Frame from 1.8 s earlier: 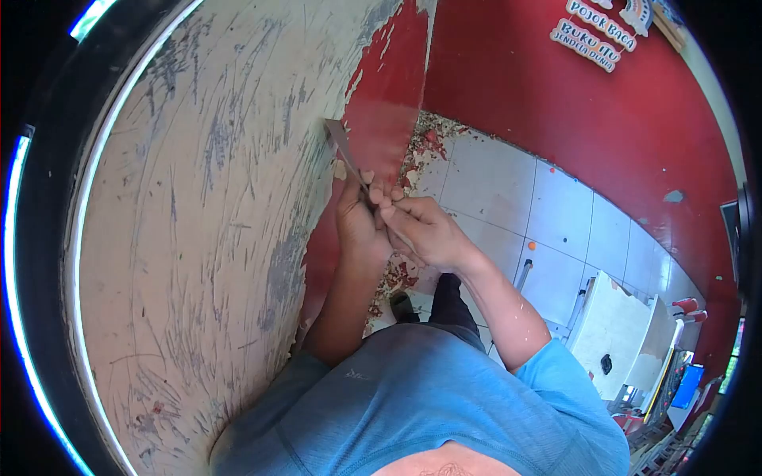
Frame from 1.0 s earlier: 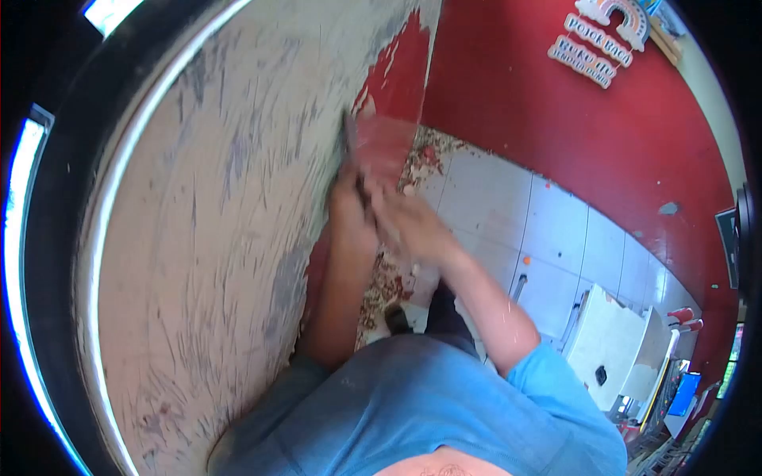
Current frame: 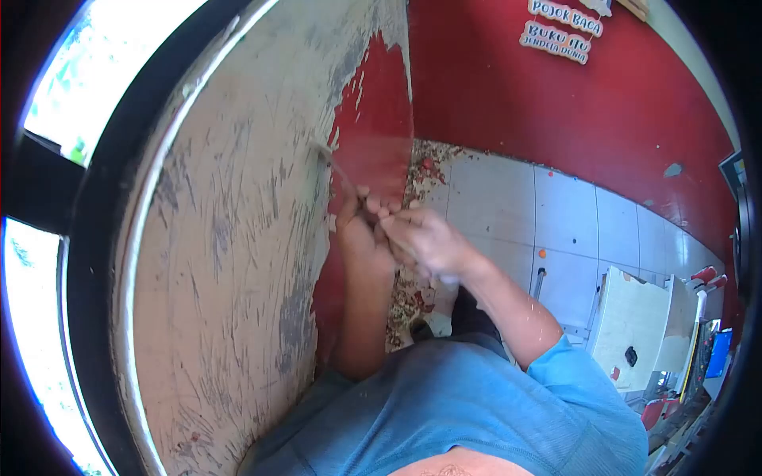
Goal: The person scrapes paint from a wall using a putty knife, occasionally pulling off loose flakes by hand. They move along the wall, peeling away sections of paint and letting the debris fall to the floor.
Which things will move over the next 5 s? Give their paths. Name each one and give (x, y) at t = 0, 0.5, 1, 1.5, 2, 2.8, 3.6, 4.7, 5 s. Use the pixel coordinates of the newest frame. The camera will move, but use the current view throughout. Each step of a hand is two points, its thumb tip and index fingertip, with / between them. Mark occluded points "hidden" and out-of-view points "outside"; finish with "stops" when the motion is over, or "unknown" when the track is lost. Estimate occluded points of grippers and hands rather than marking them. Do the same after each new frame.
putty knife with white handle: (362, 205) (355, 188) (358, 173) (363, 160) (368, 152) (370, 154) (371, 133) (513, 310) (533, 307)
left hand: (342, 187)/(359, 193) (342, 177)/(351, 180) (347, 162)/(354, 162) (359, 150)/(365, 151) (364, 144)/(372, 144) (357, 151)/(366, 149) (363, 129)/(367, 131) (413, 191)/(424, 191) (344, 137)/(352, 131)
right hand: (383, 219)/(386, 252) (381, 203)/(392, 235) (382, 181)/(392, 214) (388, 171)/(395, 204) (394, 170)/(401, 203) (395, 170)/(400, 206) (389, 137)/(396, 175) (508, 318)/(513, 316) (527, 311)/(530, 309)

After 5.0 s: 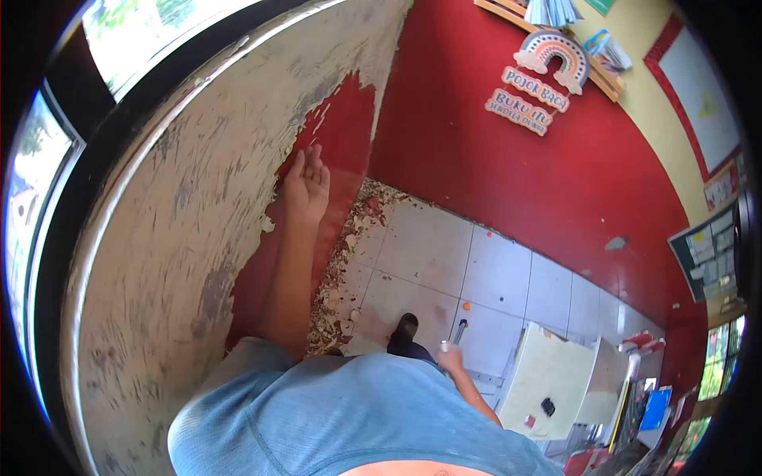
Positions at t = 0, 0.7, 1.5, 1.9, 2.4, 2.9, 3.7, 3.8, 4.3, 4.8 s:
putty knife with white handle: (444, 346) (490, 289) (464, 262) (366, 221) (290, 227) (291, 214) (289, 201) (299, 196) (297, 188) (307, 179)
left hand: (297, 154)/(305, 151) (292, 156)/(293, 153) (380, 224)/(384, 224) (326, 189)/(348, 179) (278, 205)/(284, 206) (281, 195)/(291, 196) (278, 188)/(288, 193) (289, 179)/(297, 183) (291, 182)/(294, 181) (302, 169)/(306, 169)
right hand: (438, 349)/(441, 348) (492, 296)/(494, 297) (463, 268)/(466, 272) (373, 239)/(364, 230) (300, 261)/(296, 232) (304, 243)/(300, 217) (312, 220)/(302, 208) (318, 220)/(308, 211) (316, 207)/(306, 197) (328, 199)/(315, 188)

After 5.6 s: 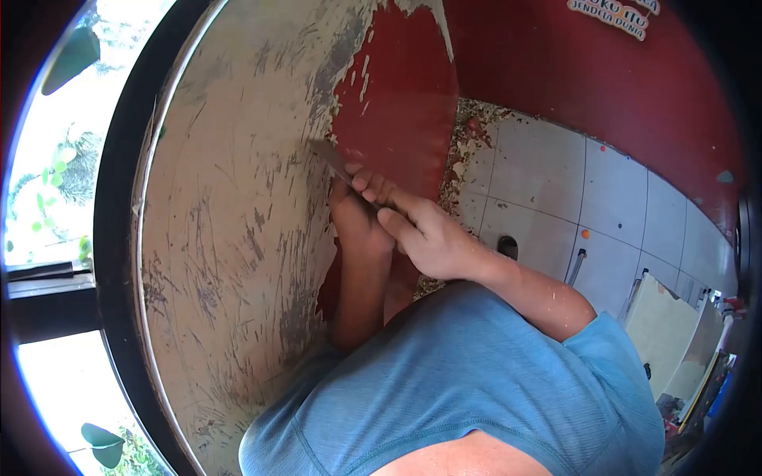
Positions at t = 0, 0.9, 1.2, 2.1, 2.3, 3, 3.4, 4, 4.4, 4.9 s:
putty knife with white handle: (354, 186) (360, 167) (359, 171) (549, 172) (577, 152) (567, 168) (512, 85) (480, 38) outside outside
left hand: (343, 167)/(350, 168) (344, 138)/(353, 143) (344, 143)/(353, 146) (325, 132)/(334, 121) (329, 124)/(333, 118) (481, 165)/(450, 155) (498, 105)/(488, 87) (490, 58)/(465, 50) (402, 47)/(379, 65) (348, 111)/(344, 125)
right hand: (388, 220)/(374, 210) (395, 186)/(373, 167) (396, 194)/(373, 175) (551, 186)/(550, 186) (580, 165)/(580, 164) (571, 171)/(564, 166) (539, 81)/(520, 68) (487, 44)/(471, 42) outside outside

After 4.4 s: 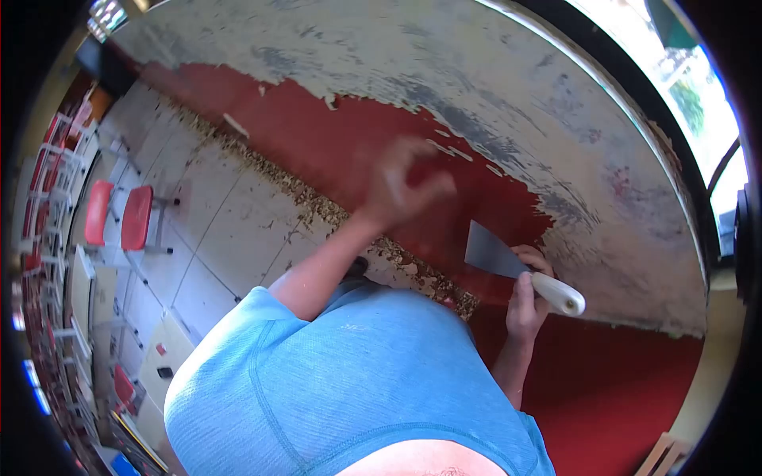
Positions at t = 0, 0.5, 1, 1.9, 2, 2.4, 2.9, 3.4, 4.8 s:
putty knife with white handle: (524, 273) (516, 270) (502, 275) (467, 265) (464, 264) (565, 270) (622, 283) (588, 247) (583, 252)
left hand: (451, 182)/(432, 151) (404, 119)/(392, 113) (356, 95)/(350, 92) (350, 120)/(349, 113) (367, 157)/(367, 146) (407, 202)/(416, 188) (414, 144)/(420, 131) (357, 48)/(360, 33) (430, 21)/(408, 1)
right hand: (523, 275)/(524, 257) (527, 270)/(519, 255) (509, 271)/(505, 258) (464, 261)/(463, 248) (460, 261)/(460, 246) (591, 282)/(587, 264) (633, 273)/(623, 269) (597, 223)/(586, 240) (600, 249)/(575, 259)

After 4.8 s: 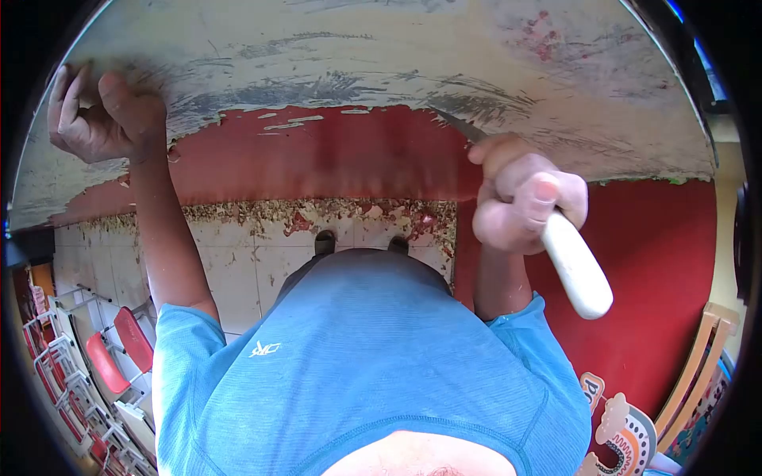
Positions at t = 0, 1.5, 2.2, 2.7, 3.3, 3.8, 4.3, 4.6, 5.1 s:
putty knife with white handle: (524, 190) (516, 194) (516, 189) (513, 194) (516, 191) (507, 188) (494, 192) (515, 201) (526, 217)
left hand: (108, 65)/(85, 70) (105, 74)/(90, 73) (105, 79)/(94, 66) (104, 65)/(91, 63) (108, 73)/(94, 70) (103, 78)/(91, 64) (106, 73)/(93, 68) (108, 74)/(93, 68) (103, 81)/(94, 67)
right hand: (552, 187)/(517, 196) (529, 186)/(497, 176) (532, 164)/(513, 169) (535, 182)/(516, 185) (534, 173)/(517, 179) (509, 165)/(495, 177) (516, 188)/(498, 187) (546, 211)/(522, 195) (555, 219)/(523, 197)

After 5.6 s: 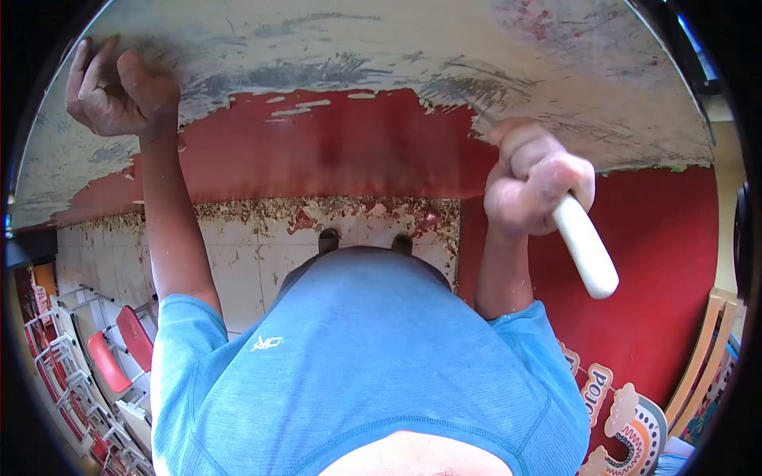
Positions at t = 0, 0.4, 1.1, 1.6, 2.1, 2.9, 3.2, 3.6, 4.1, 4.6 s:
putty knife with white handle: (543, 178) (463, 155) (506, 162) (562, 183) (560, 183) (557, 182) (556, 179) (561, 182) (483, 248) (250, 277)
left hand: (122, 47)/(114, 41) (123, 50)/(117, 45) (128, 42)/(114, 40) (131, 49)/(117, 44) (129, 47)/(118, 43) (131, 48)/(118, 49) (130, 43)/(119, 40) (123, 61)/(111, 50) (532, 266)/(533, 243) (93, 437)/(164, 311)
right hand: (569, 175)/(537, 172) (456, 125)/(454, 142) (491, 140)/(480, 150) (578, 170)/(555, 174) (575, 165)/(552, 173) (574, 166)/(554, 165) (583, 162)/(559, 173) (579, 163)/(553, 171) (449, 247)/(455, 226) (619, 155)/(629, 145)

